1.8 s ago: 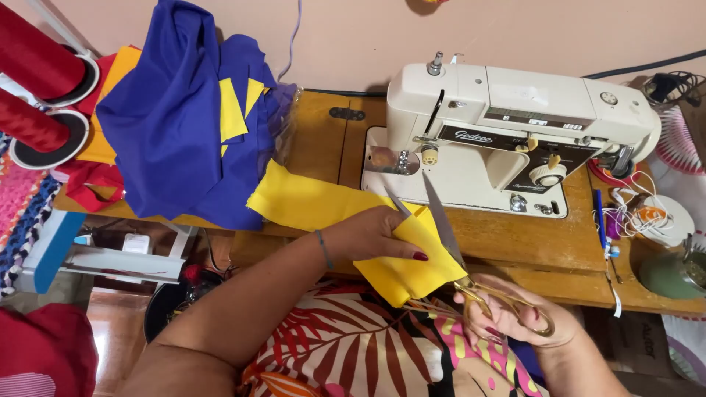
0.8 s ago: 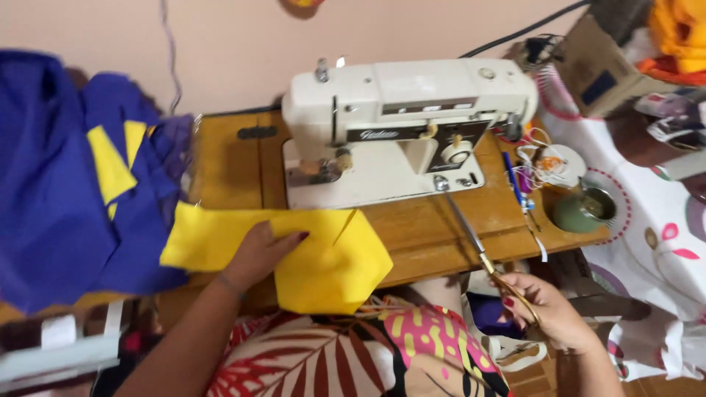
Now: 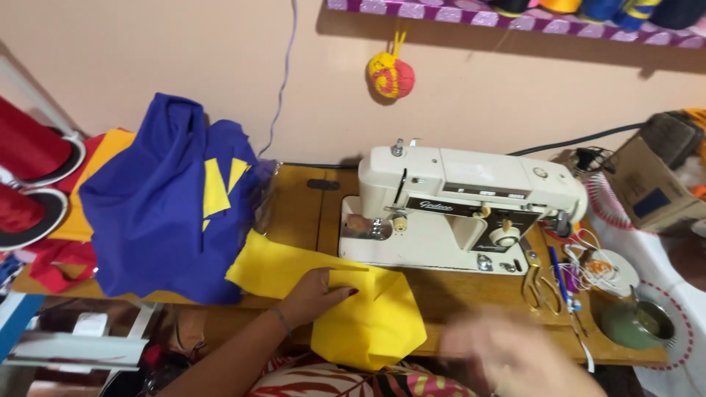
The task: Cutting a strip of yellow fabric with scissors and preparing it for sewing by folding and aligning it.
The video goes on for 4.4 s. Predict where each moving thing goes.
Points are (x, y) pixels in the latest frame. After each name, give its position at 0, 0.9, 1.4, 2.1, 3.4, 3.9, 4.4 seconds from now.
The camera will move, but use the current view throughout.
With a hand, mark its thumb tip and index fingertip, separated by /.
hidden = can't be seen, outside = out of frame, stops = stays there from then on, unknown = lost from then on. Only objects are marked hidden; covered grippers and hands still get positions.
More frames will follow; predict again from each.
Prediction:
yellow fabric strip: (366, 318) (356, 327) (355, 326) (353, 326) (458, 277) (446, 317) (423, 326)
yellow fabric strip: (276, 268) (276, 268) (273, 269) (272, 269) (241, 307) hidden hidden
left hand: (355, 290)/(325, 294) (353, 294)/(359, 289) (353, 295)/(358, 288) (349, 296)/(352, 282) (112, 333)/(77, 329) unknown
right hand: (481, 359)/(450, 350) (367, 297)/(371, 291) (367, 288)/(370, 289) (371, 289)/(362, 279) (534, 270)/(553, 258) (528, 261)/(532, 259) (474, 294)/(484, 269)

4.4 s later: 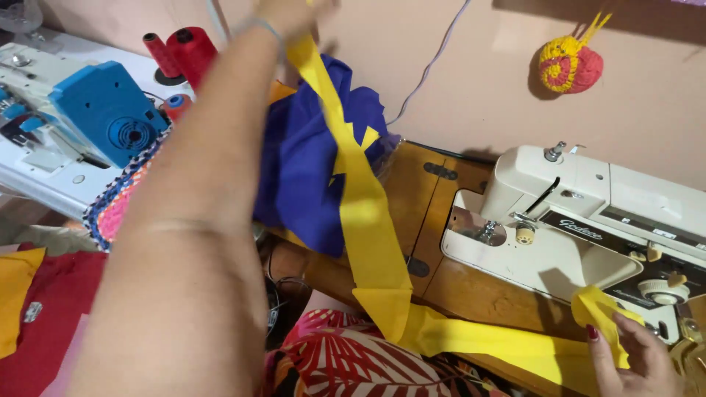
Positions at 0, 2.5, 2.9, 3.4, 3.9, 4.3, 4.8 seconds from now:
yellow fabric strip: (513, 347) (488, 375) (515, 374) (513, 363) (494, 364) stops
right hand: (590, 338)/(613, 316) (621, 355)/(643, 328) (589, 357)/(589, 320) (557, 299)/(578, 258) (536, 298)/(561, 277) outside outside

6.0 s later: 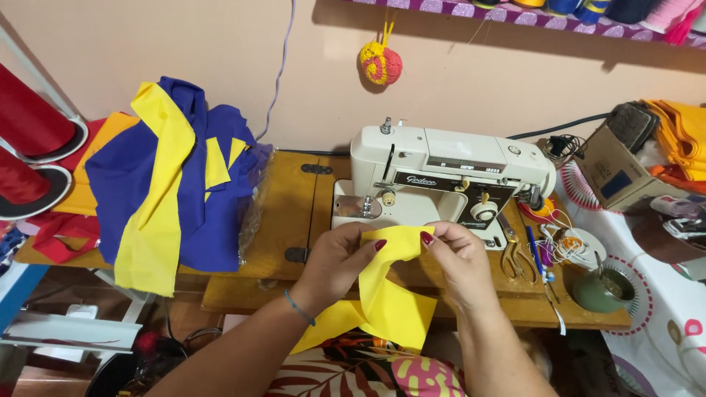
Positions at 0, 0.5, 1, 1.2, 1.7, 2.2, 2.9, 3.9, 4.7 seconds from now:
yellow fabric strip: (388, 303) (390, 301) (386, 305) (383, 304) (382, 310) (386, 301) (380, 298) (370, 307) (384, 306)
left hand: (382, 241)/(388, 239) (386, 243)/(386, 221) (400, 247)/(399, 245) (379, 237)/(379, 239) (318, 277)/(322, 209) (369, 235)/(364, 241) (366, 228)/(360, 232) (372, 241)/(368, 246) (383, 239)/(382, 227)
right hand: (422, 233)/(419, 231) (412, 243)/(411, 238) (405, 248)/(396, 246) (404, 247)/(395, 245) (418, 237)/(406, 233) (408, 231)/(411, 227) (393, 232)/(404, 228) (382, 253)/(371, 243) (387, 250)/(385, 217)

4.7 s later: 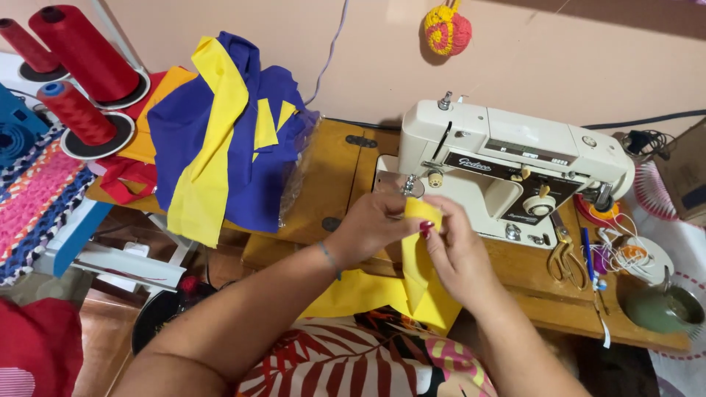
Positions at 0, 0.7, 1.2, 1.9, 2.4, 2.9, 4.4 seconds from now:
yellow fabric strip: (419, 289) (458, 172) (404, 134) (368, 153) (309, 132) (412, 250) (408, 271)
right hand: (429, 232)/(431, 198) (402, 249)/(402, 210) (387, 276)/(376, 242) (380, 323)/(358, 297) (483, 256)/(476, 248) (461, 235)/(452, 246) (450, 252)/(450, 242)

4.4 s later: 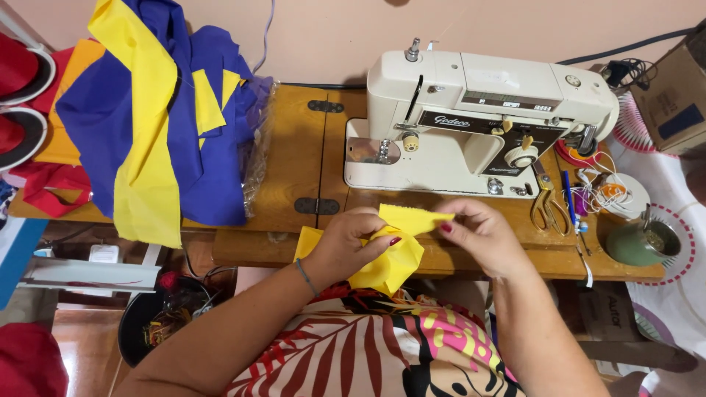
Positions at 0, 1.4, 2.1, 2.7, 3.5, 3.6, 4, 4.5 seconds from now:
yellow fabric strip: (392, 254) (344, 258) (359, 265) (362, 261) (363, 262) (363, 262) (364, 261) (337, 257)
left hand: (390, 236)/(382, 245) (377, 184)/(383, 179) (407, 189)/(409, 185) (399, 194)/(406, 195) (401, 189)/(406, 189) (402, 189)/(407, 189) (398, 184)/(402, 186) (376, 181)/(373, 184)
right hand: (434, 228)/(433, 216) (398, 267)/(402, 197) (431, 220)/(440, 225) (419, 197)/(418, 194) (421, 197)/(417, 194) (420, 198)/(417, 193) (417, 198)/(415, 194) (388, 201)/(391, 200)

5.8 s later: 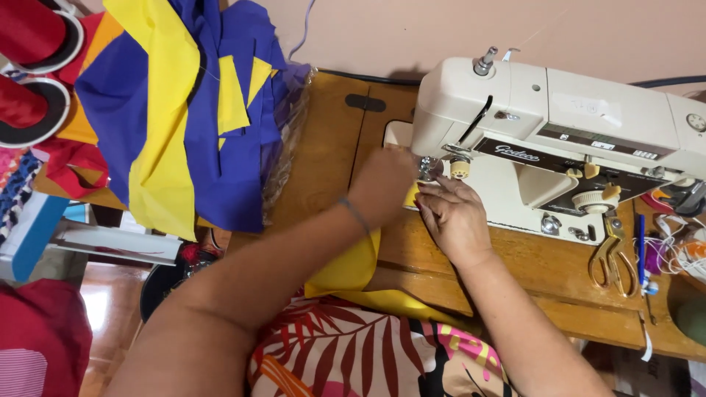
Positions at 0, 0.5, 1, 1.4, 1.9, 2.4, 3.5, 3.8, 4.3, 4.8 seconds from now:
left hand: (408, 181)/(407, 181) (412, 227)/(418, 181) (408, 224)/(418, 178) (408, 220)/(421, 176) (409, 219)/(421, 175) (410, 220)/(422, 174) (410, 217)/(418, 169) stops
right hand: (419, 202)/(419, 198) (428, 200)/(420, 182) (439, 164)/(451, 173) (438, 160)/(450, 167) (433, 178)/(448, 176) (436, 154)/(449, 155) (442, 146)/(449, 153) (445, 141)/(449, 144) (529, 188)/(550, 173) (455, 203)/(459, 186)

